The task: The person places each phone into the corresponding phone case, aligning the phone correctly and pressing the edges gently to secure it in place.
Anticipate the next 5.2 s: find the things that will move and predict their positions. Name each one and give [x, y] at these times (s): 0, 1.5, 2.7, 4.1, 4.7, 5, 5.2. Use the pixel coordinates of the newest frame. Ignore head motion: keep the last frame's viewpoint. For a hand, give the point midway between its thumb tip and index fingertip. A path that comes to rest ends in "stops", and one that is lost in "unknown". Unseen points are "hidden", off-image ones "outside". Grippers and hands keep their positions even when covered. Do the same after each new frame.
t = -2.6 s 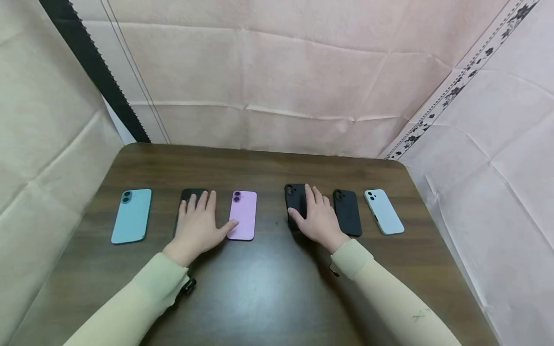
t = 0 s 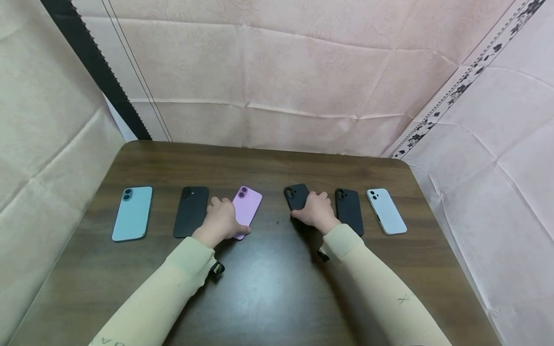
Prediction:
black phone case: [299, 206] [302, 210] [281, 208] [269, 212] stops
left hand: [235, 219] [227, 213] [243, 211] [252, 211] [255, 212] stops
right hand: [300, 204] [308, 201] [287, 199] [278, 204] stops

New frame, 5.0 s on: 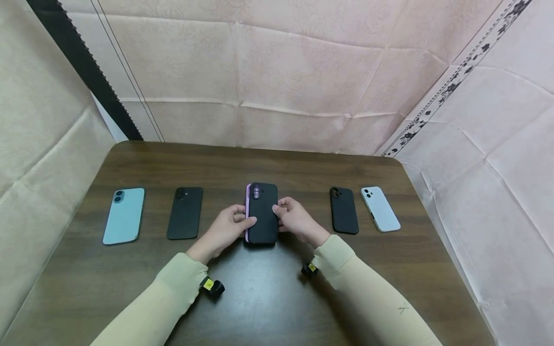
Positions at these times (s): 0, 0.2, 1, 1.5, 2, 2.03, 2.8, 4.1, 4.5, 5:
black phone case: [262, 213] [263, 213] [260, 213] [261, 214] [264, 218] [264, 218] [264, 221] [261, 226] stops
right hand: [272, 207] [272, 207] [270, 208] [271, 210] [276, 196] [276, 196] [276, 195] [267, 199] stops

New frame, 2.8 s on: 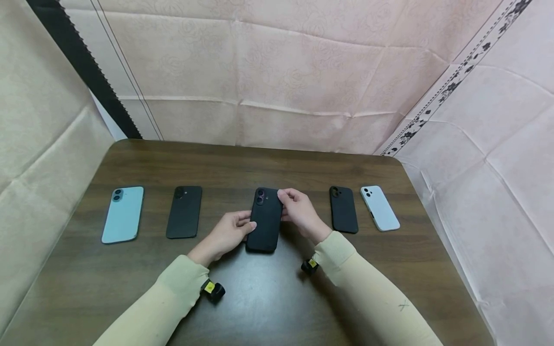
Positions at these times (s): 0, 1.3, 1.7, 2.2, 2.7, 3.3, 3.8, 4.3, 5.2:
black phone case: [264, 220] [260, 225] [260, 226] [259, 227] [260, 225] [260, 227] [262, 219] [260, 222] [268, 208]
left hand: [254, 218] [248, 204] [248, 205] [247, 206] [248, 201] [247, 200] [253, 205] [252, 207] [257, 220]
right hand: [276, 194] [267, 198] [266, 198] [265, 199] [267, 197] [266, 198] [272, 192] [270, 194] [281, 184]

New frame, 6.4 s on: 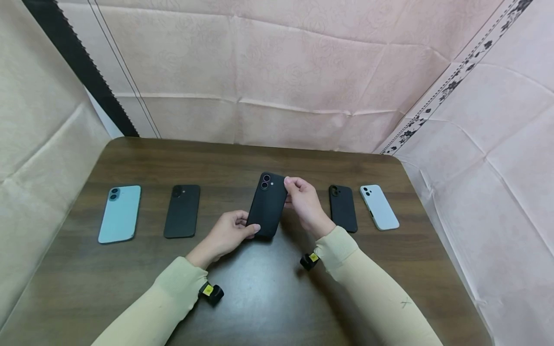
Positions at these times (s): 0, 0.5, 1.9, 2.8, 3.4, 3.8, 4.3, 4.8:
black phone case: [267, 205] [268, 206] [252, 196] [252, 195] [257, 200] stops
left hand: [256, 226] [256, 229] [241, 202] [240, 200] [245, 204] [243, 201] [245, 202] [242, 197]
right hand: [282, 181] [282, 181] [262, 210] [260, 213] [266, 201] stops

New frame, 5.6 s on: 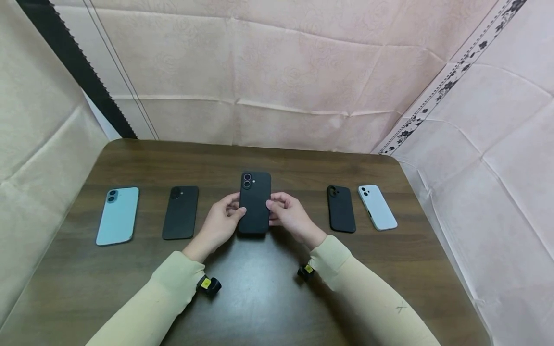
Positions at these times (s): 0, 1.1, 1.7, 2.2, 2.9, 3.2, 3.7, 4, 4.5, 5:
black phone case: [255, 203] [253, 210] [254, 209] [253, 211] stops
left hand: [242, 201] [240, 209] [241, 210] [241, 212] [242, 214] [242, 214] [241, 215] [226, 207] [194, 204] [181, 206]
right hand: [265, 202] [263, 208] [262, 212] [261, 213] [260, 216] [262, 217] [261, 215] [277, 201] [329, 195] [342, 201]

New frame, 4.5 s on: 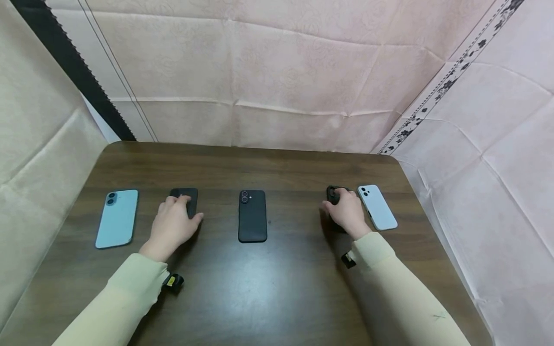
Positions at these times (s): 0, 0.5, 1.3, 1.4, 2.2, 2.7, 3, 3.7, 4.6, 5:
black phone: [183, 209] [183, 209] [182, 212] [181, 213] [183, 213] [183, 212] [184, 211] [185, 212] [203, 206] [218, 208]
black phone case: [337, 204] [337, 204] [339, 208] [339, 208] [337, 209] [336, 208] [337, 208] [337, 208] [317, 202] [301, 198]
left hand: [193, 206] [180, 208] [181, 214] [181, 213] [182, 210] [180, 213] [181, 212] [176, 207] [191, 197] [207, 200]
right hand: [328, 196] [342, 202] [339, 205] [338, 205] [337, 208] [337, 207] [341, 203] [345, 197] [327, 192] [313, 190]

